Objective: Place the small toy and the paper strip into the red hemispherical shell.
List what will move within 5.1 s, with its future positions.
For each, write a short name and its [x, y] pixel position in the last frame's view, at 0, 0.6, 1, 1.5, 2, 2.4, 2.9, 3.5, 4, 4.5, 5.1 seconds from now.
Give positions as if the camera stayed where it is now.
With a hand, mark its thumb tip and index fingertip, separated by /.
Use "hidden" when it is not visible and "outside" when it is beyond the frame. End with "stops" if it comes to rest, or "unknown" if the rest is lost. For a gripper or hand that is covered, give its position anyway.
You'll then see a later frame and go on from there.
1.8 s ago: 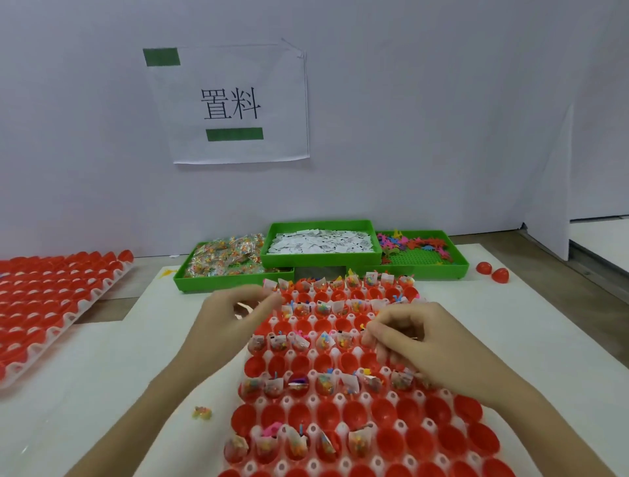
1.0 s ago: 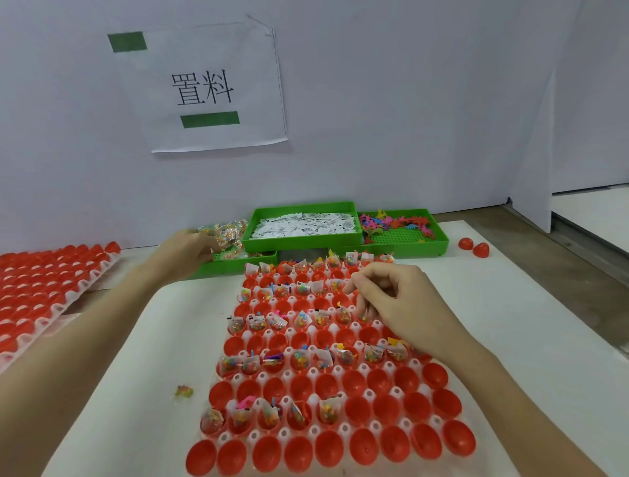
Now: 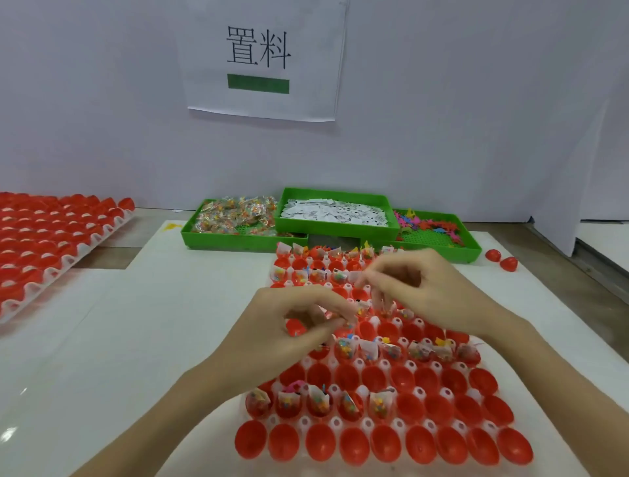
small clear packet of colorful pieces: [355, 316] [338, 304] [326, 296] [342, 305] [354, 322] [346, 314] [339, 306] [333, 304] [357, 315] [411, 358] [411, 405]
folded white paper strip: hidden hidden [363, 208] [364, 250] [356, 286] [348, 321] hidden hidden hidden hidden hidden
small red plastic toy: hidden hidden hidden hidden hidden hidden hidden [411, 226] [390, 287] [413, 341] hidden
left hand: [334, 319]/[352, 310] [321, 303]/[334, 294] [314, 298]/[326, 287] [334, 307]/[327, 295] [346, 322]/[350, 313] [338, 316]/[348, 300] [331, 309]/[337, 303] [326, 305]/[330, 300] [350, 322]/[353, 307] [406, 355]/[404, 343] [415, 402]/[405, 384]
right hand: [366, 272]/[358, 285] [353, 221]/[359, 216] [357, 214]/[363, 201] [368, 249]/[368, 244] [354, 310]/[340, 304] [381, 259]/[370, 260] [394, 239]/[399, 235] [412, 229]/[412, 223] [393, 296]/[395, 288] [421, 359]/[413, 340] [415, 409]/[420, 393]

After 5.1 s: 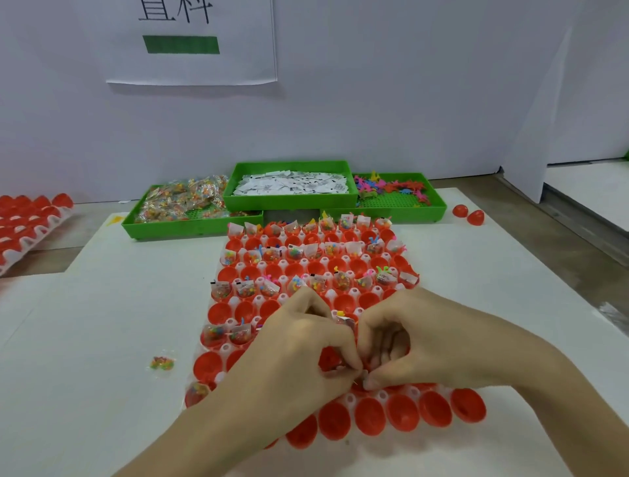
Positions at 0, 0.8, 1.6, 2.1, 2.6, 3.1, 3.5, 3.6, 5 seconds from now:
small clear packet of colorful pieces: hidden hidden hidden hidden [176, 200] [237, 246] [234, 254] [237, 255] [266, 277]
left hand: [363, 375]/[354, 357] [356, 392]/[353, 371] [177, 205]/[183, 199] [194, 209]/[184, 209] [170, 202]/[166, 198] [230, 250]/[230, 240] [228, 261]/[228, 252] [230, 263]/[229, 254] [256, 284]/[259, 269]
right hand: [364, 383]/[366, 367] [370, 359]/[364, 359] [382, 227]/[365, 249] [388, 223]/[372, 245] [392, 225]/[376, 248] [340, 191]/[328, 187] [320, 190]/[324, 187] [324, 189]/[326, 188] [321, 228]/[306, 224]

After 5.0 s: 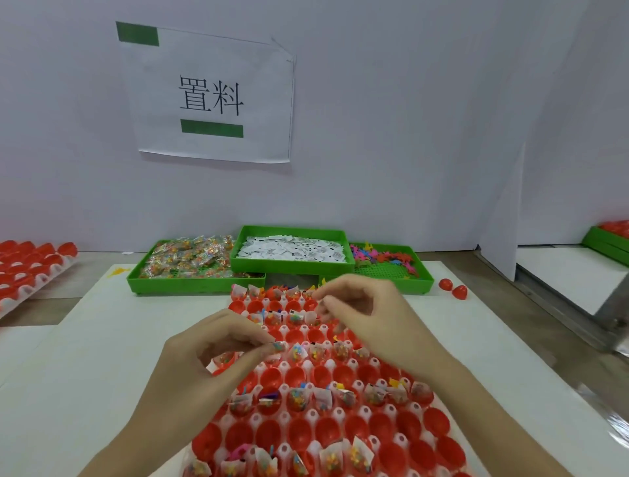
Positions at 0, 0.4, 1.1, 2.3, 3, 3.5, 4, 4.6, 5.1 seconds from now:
small clear packet of colorful pieces: [278, 347] [264, 338] [264, 338] [366, 379] [396, 450] [395, 458] stops
folded white paper strip: [277, 350] [263, 340] [265, 340] hidden hidden hidden hidden hidden hidden
small pink plastic toy: hidden hidden [367, 257] [366, 365] hidden hidden hidden [403, 448] [403, 448]
left hand: [267, 354]/[273, 340] [256, 343]/[260, 329] [255, 343]/[258, 332] [363, 383]/[358, 368] [406, 456]/[396, 436] unknown
right hand: [328, 301]/[315, 296] [380, 261]/[373, 243] [367, 258]/[368, 259] [372, 367]/[364, 360] [400, 448]/[397, 438] [403, 447]/[398, 447] [402, 456]/[394, 438] [386, 301]/[376, 318] [377, 298]/[366, 316]

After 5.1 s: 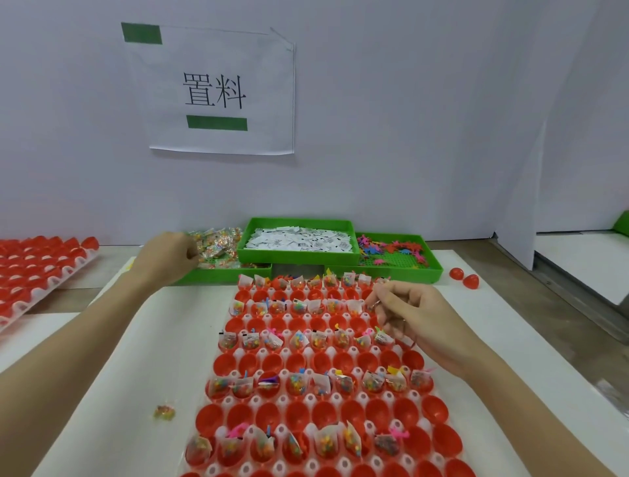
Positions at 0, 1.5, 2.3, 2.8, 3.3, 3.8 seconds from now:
small clear packet of colorful pieces: hidden [247, 303] [270, 334] [268, 335] [269, 337] [279, 350]
folded white paper strip: hidden [344, 234] [268, 332] [274, 339] [279, 347] [284, 354]
small pink plastic toy: hidden hidden hidden hidden [389, 249] [389, 270]
left hand: [188, 256]/[185, 263] [242, 313]/[243, 294] [271, 345]/[268, 329] [266, 344]/[261, 334] [270, 347]/[264, 339] [277, 354]/[274, 339]
right hand: [376, 287]/[365, 305] [340, 236]/[342, 234] [345, 273]/[333, 270] [372, 262]/[378, 259] [389, 254]/[392, 250] [388, 274]/[386, 267]

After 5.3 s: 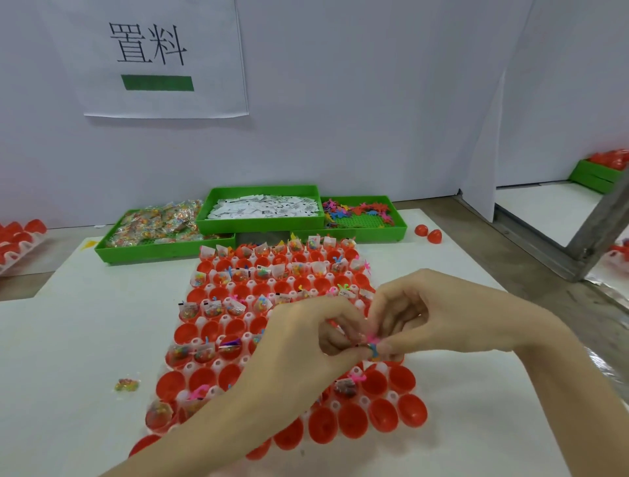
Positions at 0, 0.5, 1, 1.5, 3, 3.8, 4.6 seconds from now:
small clear packet of colorful pieces: [371, 350] [375, 381] [373, 383] stops
small pink plastic toy: [371, 340] [377, 369] stops
left hand: [373, 353]/[367, 333] [372, 377]/[374, 352] [371, 377]/[374, 358] [370, 374]/[377, 370] [356, 382]/[339, 383] [155, 231]/[151, 239] [190, 284]/[191, 287]
right hand: [375, 349]/[367, 333] [381, 376]/[374, 369] [386, 380]/[367, 369] [379, 376]/[366, 375] [311, 278]/[310, 293] [320, 239]/[309, 255] [310, 213]/[299, 208]

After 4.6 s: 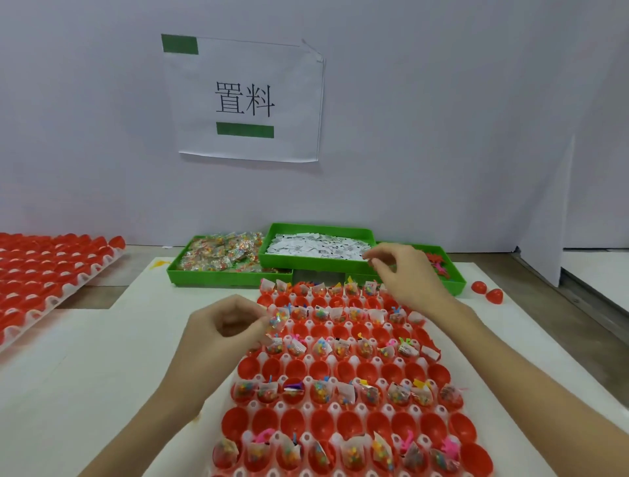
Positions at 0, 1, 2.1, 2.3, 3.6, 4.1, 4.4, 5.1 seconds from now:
small clear packet of colorful pieces: [276, 321] [277, 339] [305, 355] [305, 364] [287, 348] [293, 356] [290, 356] [288, 352]
folded white paper strip: hidden [364, 254] [322, 340] [307, 372] [293, 348] [298, 354] [296, 353] [294, 349]
small blue plastic toy: hidden hidden hidden hidden [397, 262] [414, 259] [419, 252] [412, 248]
left hand: [263, 320]/[265, 324] [270, 334]/[272, 337] [294, 356]/[294, 344] [299, 360]/[298, 345] [281, 347]/[285, 339] [287, 354]/[291, 343] [285, 355]/[288, 345] [281, 351]/[285, 341]
right hand: [373, 260]/[362, 253] [366, 255]/[366, 254] [311, 348]/[296, 347] [309, 353]/[306, 336] [402, 258]/[402, 257] [413, 262]/[414, 262] [420, 256]/[425, 258] [411, 250]/[413, 246]

